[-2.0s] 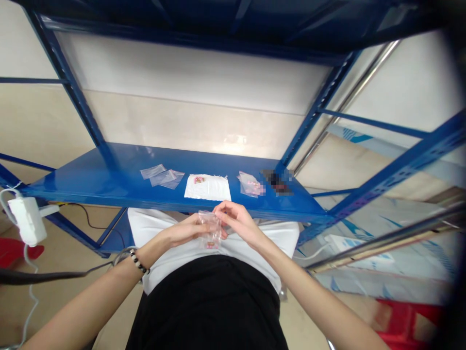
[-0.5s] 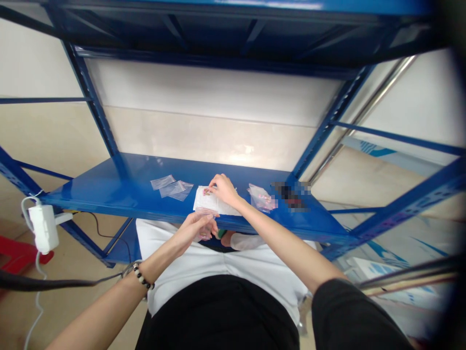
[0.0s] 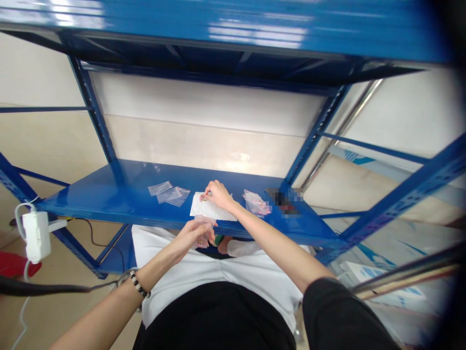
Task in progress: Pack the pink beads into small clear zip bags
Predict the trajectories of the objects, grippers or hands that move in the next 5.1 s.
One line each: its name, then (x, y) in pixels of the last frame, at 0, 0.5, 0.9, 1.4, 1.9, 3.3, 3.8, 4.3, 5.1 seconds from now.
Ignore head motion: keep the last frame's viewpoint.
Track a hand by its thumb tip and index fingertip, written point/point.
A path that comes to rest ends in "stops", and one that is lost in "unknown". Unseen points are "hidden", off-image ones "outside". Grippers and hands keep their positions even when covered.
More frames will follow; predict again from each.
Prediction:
small clear zip bag with pink beads: (205, 231) (205, 232) (203, 230) (204, 232) (207, 232) (216, 246) (219, 247) (221, 245) (223, 252)
left hand: (212, 224)/(217, 226) (213, 224)/(217, 227) (208, 217)/(217, 223) (208, 217)/(217, 223) (214, 229)/(220, 229) (217, 237)/(215, 239) (217, 232)/(214, 236) (217, 230)/(214, 233) (223, 239)/(222, 244)
right hand: (204, 196)/(206, 198) (206, 194)/(207, 196) (205, 196)/(205, 197) (206, 195)/(206, 197) (205, 212)/(205, 213) (226, 241)/(226, 233) (229, 238)/(228, 241) (231, 235)/(232, 242) (226, 242)/(226, 247)

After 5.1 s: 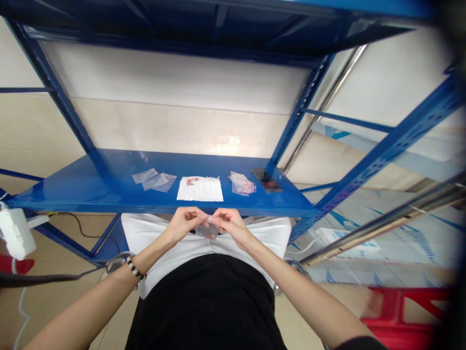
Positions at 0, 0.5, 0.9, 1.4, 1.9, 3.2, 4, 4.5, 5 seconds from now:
small clear zip bag with pink beads: (208, 227) (208, 231) (207, 227) (208, 227) (210, 228) (207, 219) (230, 201) (242, 175) (240, 182)
left hand: (207, 216)/(208, 221) (208, 218)/(208, 221) (207, 215)/(206, 219) (207, 217)/(206, 219) (207, 216)/(207, 220) (203, 210)/(202, 214) (207, 221)/(206, 222) (212, 231)/(211, 233) (208, 230)/(212, 232)
right hand: (210, 218)/(211, 223) (211, 219)/(211, 223) (211, 220)/(212, 221) (212, 218)/(211, 221) (212, 220)/(215, 223) (215, 214)/(217, 218) (242, 190)/(242, 194) (245, 163)/(248, 164) (185, 172)/(186, 171)

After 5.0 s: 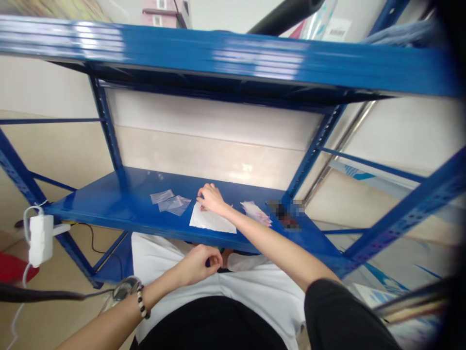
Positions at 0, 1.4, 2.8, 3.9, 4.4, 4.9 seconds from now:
small clear zip bag: (170, 204) (208, 263) hidden hidden hidden hidden
left hand: (220, 264)/(224, 267) (215, 235)/(225, 255) (214, 252)/(224, 245) (216, 264)/(221, 262) (224, 279)/(223, 277) (218, 273)/(218, 271)
right hand: (200, 197)/(201, 196) (221, 250)/(221, 247) (227, 259)/(210, 250) (218, 281)/(212, 280) (214, 292)/(209, 286) (212, 286)/(212, 287)

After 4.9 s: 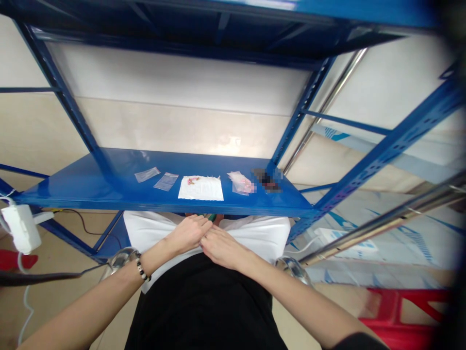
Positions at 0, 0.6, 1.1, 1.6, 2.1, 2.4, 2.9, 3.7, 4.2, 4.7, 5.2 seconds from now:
left hand: (207, 234)/(208, 233) (208, 241)/(207, 239) (207, 237)/(205, 235) (207, 238)/(205, 235) (206, 229)/(204, 229) (200, 222)/(198, 223) (187, 193)/(180, 200) stops
right hand: (203, 245)/(203, 245) (203, 252)/(204, 253) (203, 247)/(205, 249) (203, 247)/(205, 250) (202, 239)/(203, 242) (207, 232)/(198, 232) (193, 177)/(191, 178) (178, 180)/(179, 180) (183, 176)/(183, 179) (189, 181)/(188, 181) (186, 181)/(186, 181)

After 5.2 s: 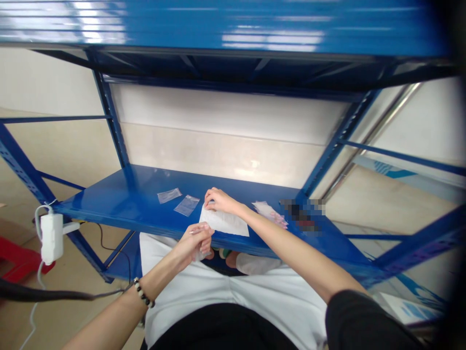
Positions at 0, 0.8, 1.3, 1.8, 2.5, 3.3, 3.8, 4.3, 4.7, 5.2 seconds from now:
left hand: (215, 227)/(205, 235) (215, 229)/(206, 235) (216, 230)/(206, 236) (216, 231)/(206, 237) (216, 231)/(208, 237) (217, 233)/(208, 238) (216, 232)/(209, 238) (216, 231)/(208, 238) (221, 238)/(214, 245) (217, 231)/(210, 239)
right hand: (207, 208)/(206, 208) (206, 206)/(205, 209) (205, 205)/(205, 208) (206, 204)/(205, 206) (202, 219)/(201, 223) (205, 206)/(204, 205) (199, 210)/(199, 210) (206, 207)/(204, 211) (209, 204)/(209, 205) (205, 204)/(204, 205)

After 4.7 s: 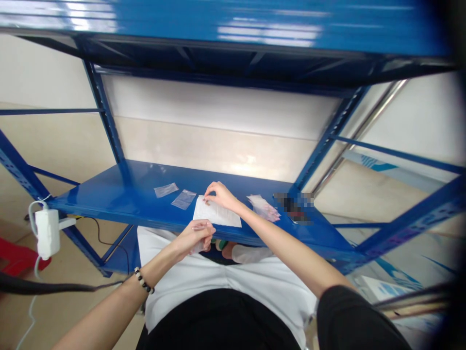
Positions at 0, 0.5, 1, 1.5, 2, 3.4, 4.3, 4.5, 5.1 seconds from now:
small clear zip bag: (198, 240) (196, 238) (196, 238) (197, 242) (197, 241) (196, 239) (197, 243) (203, 246) (216, 254)
left hand: (217, 228)/(211, 235) (213, 222)/(207, 229) (212, 220)/(206, 227) (211, 224)/(205, 231) (215, 225)/(209, 233) (208, 217)/(204, 225) (218, 229)/(212, 233) (223, 238)/(217, 245) (229, 256)/(235, 251)
right hand: (206, 198)/(205, 198) (201, 198)/(201, 199) (197, 193)/(198, 194) (194, 220)/(195, 223) (216, 198)/(214, 200) (205, 202)/(208, 203) (207, 209)/(208, 211) (206, 227)/(206, 230) (219, 236)/(222, 245)

